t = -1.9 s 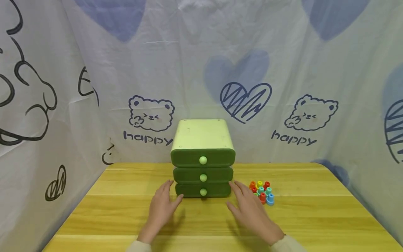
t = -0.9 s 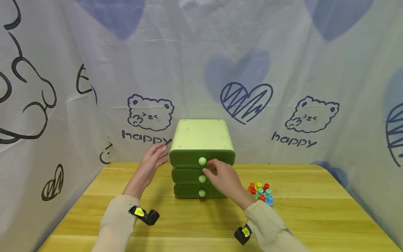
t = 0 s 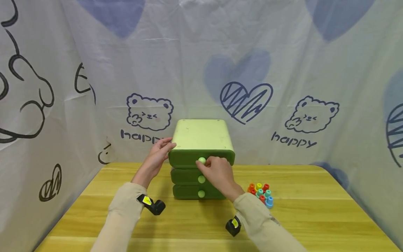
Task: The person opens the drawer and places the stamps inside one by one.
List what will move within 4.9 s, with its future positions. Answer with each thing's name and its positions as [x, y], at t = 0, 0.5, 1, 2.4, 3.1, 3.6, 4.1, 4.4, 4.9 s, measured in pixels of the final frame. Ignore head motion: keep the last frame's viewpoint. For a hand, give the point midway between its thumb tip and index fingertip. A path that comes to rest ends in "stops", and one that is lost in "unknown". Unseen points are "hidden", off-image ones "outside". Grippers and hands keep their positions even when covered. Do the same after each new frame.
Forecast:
green drawer with round knob: [201, 158] [202, 158] [201, 161] [202, 175] [203, 182] [202, 185] [202, 190] stops
right hand: [200, 166] [199, 164] [199, 168] [200, 183] [201, 190] [200, 193] [199, 198] [202, 202] [233, 211]

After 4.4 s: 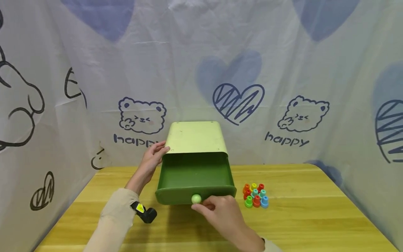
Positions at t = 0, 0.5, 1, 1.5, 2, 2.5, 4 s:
blue stamp: [264, 202] [264, 202] [264, 202] [264, 202] [263, 202] [263, 201] [260, 189]
right hand: [196, 204] [227, 212] [252, 198] [260, 193] [259, 195] [260, 197] [257, 185]

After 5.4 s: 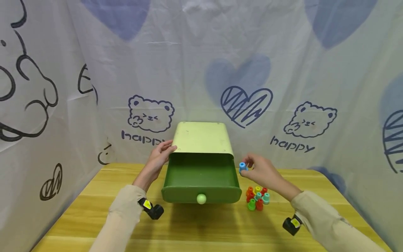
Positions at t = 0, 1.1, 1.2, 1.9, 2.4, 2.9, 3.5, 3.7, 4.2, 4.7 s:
blue stamp: [242, 168] [217, 162] [213, 163] [199, 173] stops
right hand: [239, 167] [214, 160] [211, 162] [198, 171] [199, 171] [196, 171] [201, 168] [204, 166] [225, 161] [249, 160]

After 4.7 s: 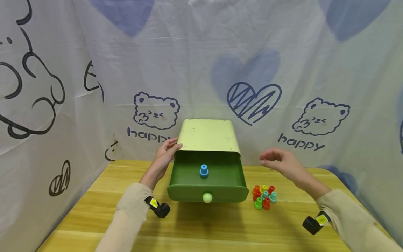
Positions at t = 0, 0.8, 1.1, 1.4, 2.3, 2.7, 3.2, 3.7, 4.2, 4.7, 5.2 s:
red stamp: [266, 204] [266, 204] [266, 204] [266, 204] [266, 204] [267, 204] [268, 205] [268, 205] [268, 200] [265, 192] [261, 184]
right hand: [256, 158] [272, 173] [268, 182] [266, 188] [262, 195] [261, 197] [261, 199] [261, 199] [260, 195] [258, 188] [254, 180]

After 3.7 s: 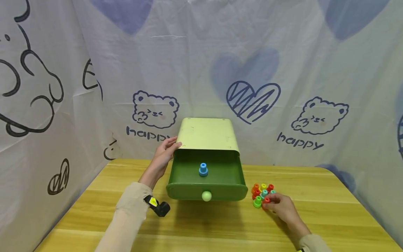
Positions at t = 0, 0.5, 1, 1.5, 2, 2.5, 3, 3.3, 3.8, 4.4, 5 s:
red stamp: [266, 203] [266, 198] [264, 190] [259, 183] [259, 175] [257, 166] [251, 160] [249, 154] [237, 154] [223, 168] [219, 170]
right hand: [260, 198] [259, 194] [257, 187] [253, 179] [253, 171] [251, 163] [246, 157] [243, 153] [232, 153] [218, 166] [216, 168]

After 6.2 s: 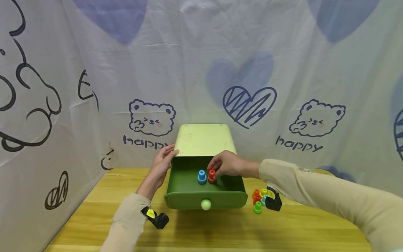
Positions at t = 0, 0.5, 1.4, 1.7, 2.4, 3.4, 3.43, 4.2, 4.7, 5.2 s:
right hand: [210, 173] [218, 162] [244, 169] [246, 178] [255, 197] [252, 204] [252, 204] [252, 206] [253, 204] [253, 197]

